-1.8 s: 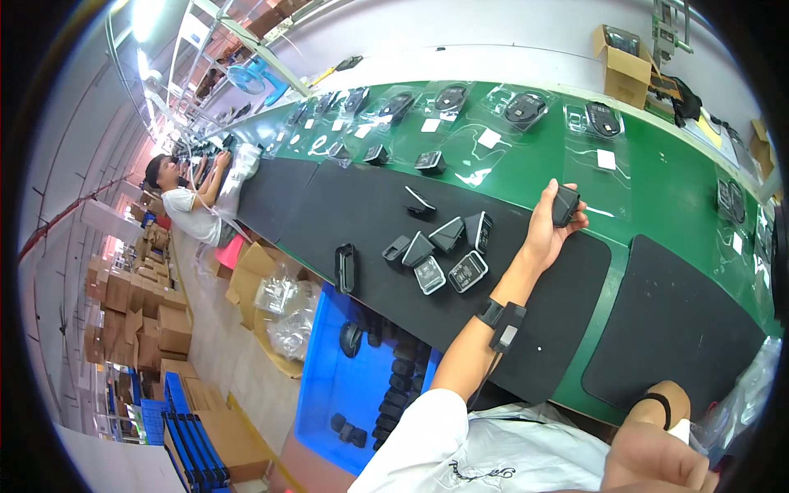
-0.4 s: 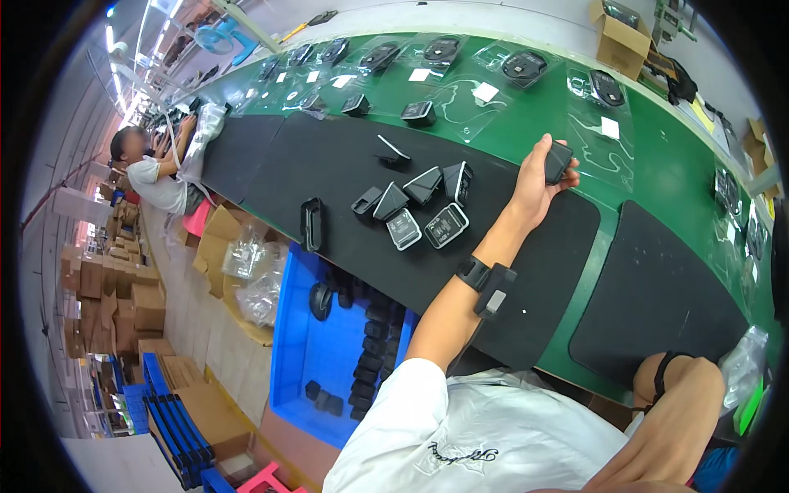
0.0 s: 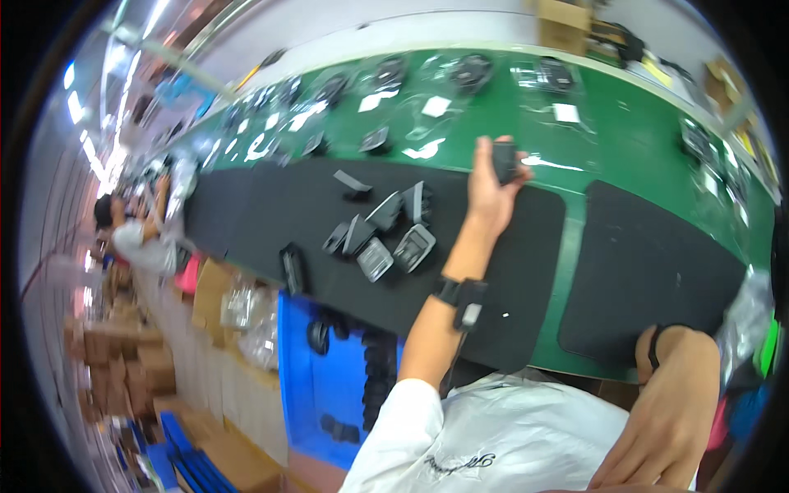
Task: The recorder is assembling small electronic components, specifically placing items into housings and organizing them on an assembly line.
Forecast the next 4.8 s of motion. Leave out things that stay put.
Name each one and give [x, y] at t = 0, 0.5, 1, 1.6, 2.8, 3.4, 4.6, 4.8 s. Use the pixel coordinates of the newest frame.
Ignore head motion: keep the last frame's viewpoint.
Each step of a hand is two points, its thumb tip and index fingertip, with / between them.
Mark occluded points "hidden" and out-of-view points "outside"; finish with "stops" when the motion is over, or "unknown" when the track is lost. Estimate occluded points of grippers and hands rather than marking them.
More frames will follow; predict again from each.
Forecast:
black wedge-shaped charging dock: [503, 161] [505, 156] [508, 154] [514, 159] [545, 91] [547, 75] [580, 83] [580, 83]
black wedge-shaped charging dock: [375, 139] [375, 139] [375, 139] [375, 139] [375, 139] [375, 139] [408, 145] [432, 145]
left hand: [483, 139]/[511, 139] [470, 140]/[501, 139] [475, 137]/[512, 136] [465, 137]/[504, 143] [474, 134]/[512, 134] [468, 134]/[491, 141] [427, 141]/[379, 140] [410, 134]/[398, 131]
right hand: outside [568, 91]/[562, 76] [570, 89]/[579, 85] [508, 145]/[500, 133] [540, 88]/[545, 82] [544, 79]/[553, 66] [515, 79]/[511, 84] [502, 96]/[494, 101]

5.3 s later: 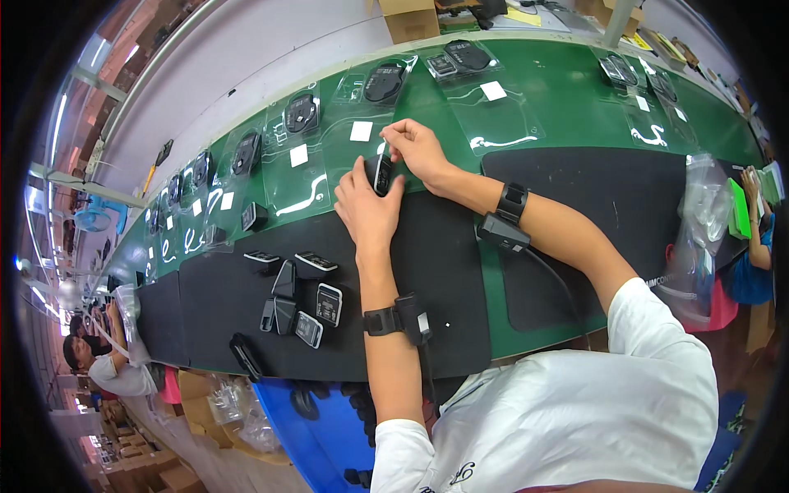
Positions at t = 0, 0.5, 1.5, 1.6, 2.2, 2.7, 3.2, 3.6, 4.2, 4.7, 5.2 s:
black wedge-shaped charging dock: [380, 173] [340, 176] [359, 181] [356, 184] [368, 133] [380, 73] [388, 72] [387, 67] [416, 66] stops
black wedge-shaped charging dock: [254, 216] [254, 216] [254, 216] [254, 216] [254, 216] [254, 216] [254, 216] [254, 216] [272, 183] [296, 185] [307, 173]
left hand: [394, 176]/[356, 161] [366, 168]/[338, 162] [331, 178]/[364, 154] [327, 180]/[359, 153] [335, 168]/[383, 142] [350, 160]/[395, 146] [357, 155]/[400, 143] [332, 164]/[359, 157] [318, 186]/[272, 200] [328, 162]/[324, 175] [335, 157]/[335, 154]
right hand: [380, 134]/[379, 140] [366, 123]/[357, 128] [364, 180]/[354, 168] [362, 185]/[352, 172] [376, 140]/[367, 117] [387, 67]/[397, 56] [380, 73]/[402, 58] [369, 81]/[377, 63] [284, 168]/[285, 159] [319, 103]/[316, 101] [355, 97]/[357, 87]

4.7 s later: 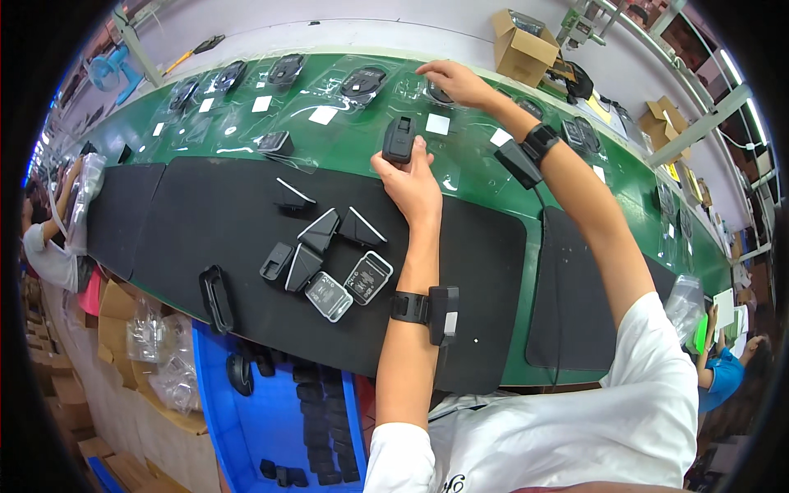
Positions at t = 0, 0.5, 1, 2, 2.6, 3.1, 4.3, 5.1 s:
black wedge-shaped charging dock: [398, 139] [416, 136] [431, 148] [440, 161] [442, 161] [457, 76] [494, 104] [494, 104]
black wedge-shaped charging dock: [275, 144] [275, 144] [275, 144] [275, 144] [275, 144] [275, 144] [275, 144] [335, 149]
left hand: [419, 138]/[402, 147] [429, 138]/[425, 135] [447, 151]/[405, 127] [433, 159]/[402, 138] [441, 164]/[401, 130] [444, 163]/[424, 141] [439, 166]/[424, 158] [408, 150]/[395, 153]
right hand: [423, 81]/[417, 78] [450, 97]/[455, 90] [449, 130]/[444, 116] [437, 169]/[419, 148] [430, 167]/[423, 145] [461, 66]/[459, 69] [404, 86]/[399, 80] [350, 176]/[349, 169]

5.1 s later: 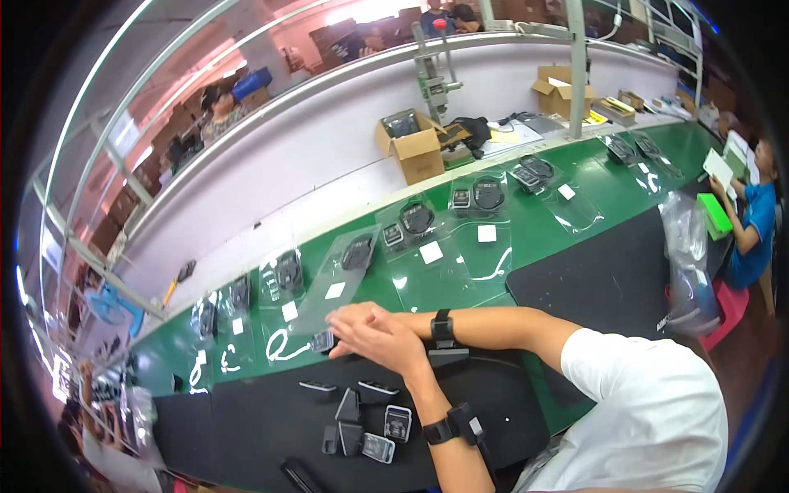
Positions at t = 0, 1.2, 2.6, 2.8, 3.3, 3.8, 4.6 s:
black wedge-shaped charging dock: [324, 341] [407, 319] [417, 310] [415, 310] [412, 304] [417, 308] [402, 310]
left hand: [374, 312]/[368, 318] [357, 315]/[380, 300] [376, 313]/[390, 296] [383, 313]/[394, 296] [377, 308]/[392, 287] [378, 308]/[389, 287] [368, 311]/[384, 292]
right hand: [353, 345]/[350, 339] [398, 304]/[392, 308] [411, 271]/[417, 288] [410, 276]/[411, 286] [406, 281]/[398, 280] [402, 300]/[398, 296] [408, 321]/[393, 301]

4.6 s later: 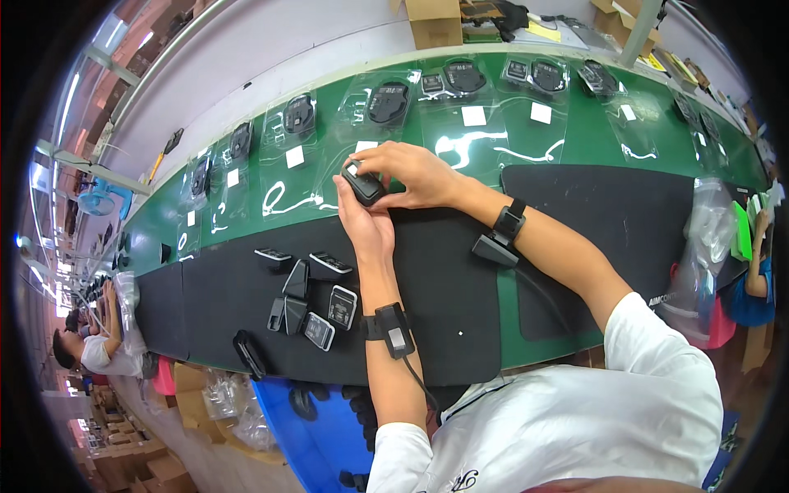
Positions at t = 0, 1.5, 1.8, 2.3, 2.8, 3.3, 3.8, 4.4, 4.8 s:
black wedge-shaped charging dock: [364, 184] [412, 103] stops
black wedge-shaped charging dock: [318, 330] [318, 330] [318, 330] [318, 330] [318, 330] [318, 330] [303, 339] [392, 189] [404, 162]
clear blister tray with black mouse: [381, 118] [418, 115] [442, 113] [438, 115] [446, 112] stops
clear blister tray with black mouse: [464, 90] [509, 98] [522, 101] stops
left hand: [330, 181]/[354, 161] [372, 187]/[345, 176] [404, 195]/[373, 174] [411, 193]/[390, 173] [406, 181]/[393, 167] [348, 310]/[296, 303] [319, 344]/[295, 338] [344, 195]/[380, 182] [360, 153]/[403, 138]
right hand: [375, 198]/[359, 172] [457, 163]/[465, 130] [464, 158]/[476, 130] [509, 120]/[537, 102] [489, 140]/[494, 112] [489, 139]/[494, 114] [489, 137]/[492, 116] [497, 132]/[498, 117] [474, 99]/[467, 88]

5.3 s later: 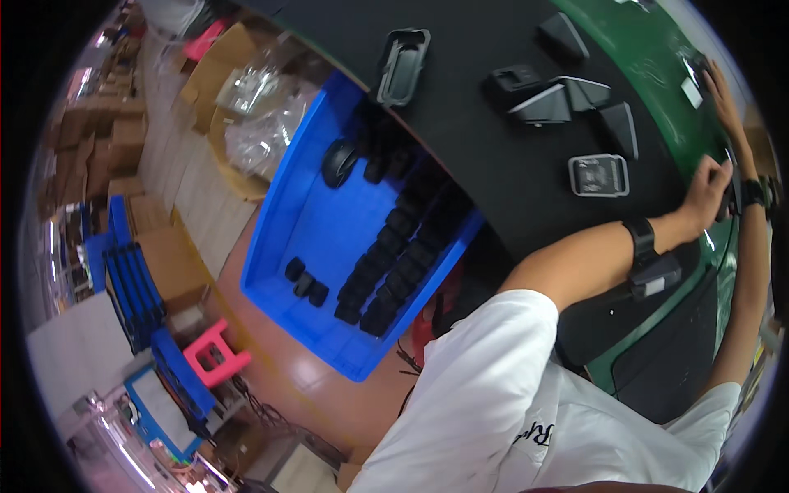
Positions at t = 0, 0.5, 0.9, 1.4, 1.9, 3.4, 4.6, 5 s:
black wedge-shaped charging dock: [727, 191] [730, 191] [723, 188] [713, 185] [700, 178] [705, 158] hidden [711, 163]
left hand: [712, 151]/[709, 167] [731, 166]/[727, 182] [716, 159]/[716, 171] [703, 138]/[714, 159] [694, 128]/[693, 133] [716, 129]/[706, 146] [717, 141]/[706, 165] [718, 133]/[714, 157]
right hand: [691, 63]/[687, 44] [714, 85]/[714, 82] [742, 146]/[733, 130] [710, 179]/[719, 165] [710, 169]/[711, 158] [561, 409]/[562, 397] [555, 373]/[557, 376] [560, 360]/[568, 348]

